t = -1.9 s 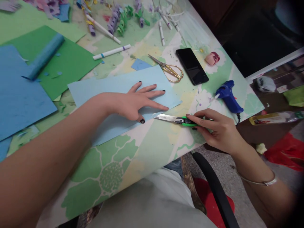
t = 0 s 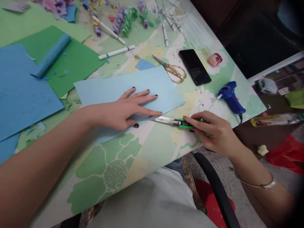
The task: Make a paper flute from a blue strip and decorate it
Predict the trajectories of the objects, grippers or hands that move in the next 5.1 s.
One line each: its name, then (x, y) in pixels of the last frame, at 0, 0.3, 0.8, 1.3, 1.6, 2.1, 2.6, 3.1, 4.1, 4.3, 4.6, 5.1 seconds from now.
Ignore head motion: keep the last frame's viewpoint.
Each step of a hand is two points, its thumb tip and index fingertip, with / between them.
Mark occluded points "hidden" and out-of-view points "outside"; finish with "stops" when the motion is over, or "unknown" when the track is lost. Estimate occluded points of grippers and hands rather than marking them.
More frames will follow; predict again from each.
green utility knife: (179, 123) (178, 123) (178, 124) (177, 124) (177, 125) (174, 125) (172, 126) (172, 126) (171, 127) (171, 128) (172, 130) (171, 132)
left hand: (138, 121)/(161, 113) (137, 120)/(163, 114) (138, 122)/(162, 113) (136, 121)/(163, 113) (136, 121)/(162, 113) (137, 123)/(162, 113) (136, 122)/(162, 112) (133, 125)/(159, 116) (136, 125)/(157, 116) stops
right hand: (197, 128)/(183, 119) (197, 128)/(183, 119) (197, 129)/(183, 120) (196, 129)/(182, 121) (194, 129)/(181, 121) (193, 130)/(178, 121) (190, 130)/(177, 122) (190, 130)/(176, 122) (189, 132)/(175, 124) (189, 134)/(175, 124) (190, 135)/(176, 126) (188, 140)/(176, 128)

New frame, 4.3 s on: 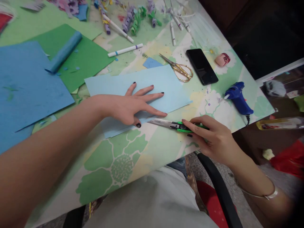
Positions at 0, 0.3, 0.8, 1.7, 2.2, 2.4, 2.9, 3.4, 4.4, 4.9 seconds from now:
green utility knife: (177, 126) (178, 128) (176, 130) (175, 123) (176, 123) (176, 123) (176, 124) (173, 125) (173, 126) (171, 126)
right hand: (195, 132)/(181, 122) (196, 134)/(182, 124) (194, 138)/(182, 126) (193, 127)/(180, 119) (194, 128)/(180, 120) (194, 128)/(181, 120) (194, 127)/(179, 120) (191, 128)/(177, 121) stops

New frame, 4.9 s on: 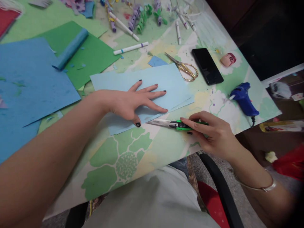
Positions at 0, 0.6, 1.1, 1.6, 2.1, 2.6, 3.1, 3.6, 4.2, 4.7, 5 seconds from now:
green utility knife: (175, 125) (174, 125) (172, 126) (171, 126) (169, 126) (170, 127) (167, 127) (165, 128) (163, 128) (163, 130) (162, 130)
left hand: (143, 123)/(166, 112) (136, 122)/(162, 115) (136, 123)/(163, 115) (136, 124)/(162, 114) (132, 125)/(161, 113) (129, 124)/(158, 116) (129, 124)/(159, 117) (128, 124)/(158, 117) (123, 125)/(155, 119) (124, 127)/(154, 119) (124, 127)/(154, 118)
right hand: (194, 129)/(180, 121) (194, 129)/(179, 121) (191, 129)/(178, 121) (190, 129)/(175, 122) (187, 129)/(174, 122) (187, 130)/(174, 123) (186, 130)/(171, 123) (185, 130)/(169, 124) (184, 130)/(169, 123) (182, 131)/(167, 124) (180, 131)/(166, 125)

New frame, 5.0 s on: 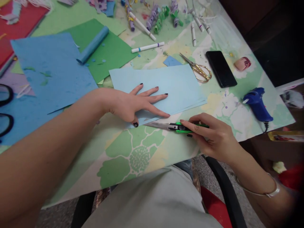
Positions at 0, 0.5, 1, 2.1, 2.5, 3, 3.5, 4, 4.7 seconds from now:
green utility knife: (175, 127) (171, 127) (170, 127) (168, 130) (168, 130) (166, 130) (167, 133) (165, 134) (166, 141)
left hand: (137, 122)/(168, 116) (137, 120)/(168, 116) (138, 130)/(161, 117) (134, 124)/(162, 117) (133, 124)/(162, 117) (133, 122)/(162, 117) (135, 126)/(160, 117) (130, 121)/(161, 116) (135, 122)/(165, 108)
right hand: (194, 130)/(180, 123) (192, 131)/(178, 123) (192, 131)/(176, 123) (189, 134)/(172, 125) (188, 135)/(172, 126) (188, 136)/(171, 126) (187, 138)/(172, 128) (184, 141)/(171, 130) (187, 146)/(171, 135)

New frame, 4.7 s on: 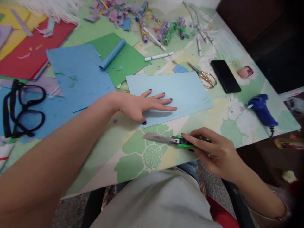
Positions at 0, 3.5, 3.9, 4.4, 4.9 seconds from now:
green utility knife: (177, 141) (187, 85) stops
light blue paper sheet: (170, 96) (168, 99) (168, 99) (170, 97) (159, 91)
black smartphone: (226, 76) (259, 29) (258, 25) (261, 23) (263, 22)
right hand: (197, 146)/(183, 135) (249, 46)/(243, 41) (235, 57)/(240, 33) (235, 58)/(238, 34) (238, 59)/(241, 34)

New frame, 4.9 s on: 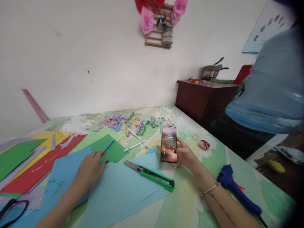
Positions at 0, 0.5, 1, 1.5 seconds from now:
black smartphone: (169, 144) (170, 145) (184, 150) (185, 152)
white marker with blue bands: (135, 146) (136, 145) (133, 153) (129, 177)
left hand: (105, 159)/(105, 155) (136, 146)/(135, 144) (124, 160)/(126, 162) (121, 184)/(123, 184)
right hand: (176, 153)/(172, 138) (176, 151)/(173, 139) (184, 138)/(182, 145) (186, 145)/(184, 143)

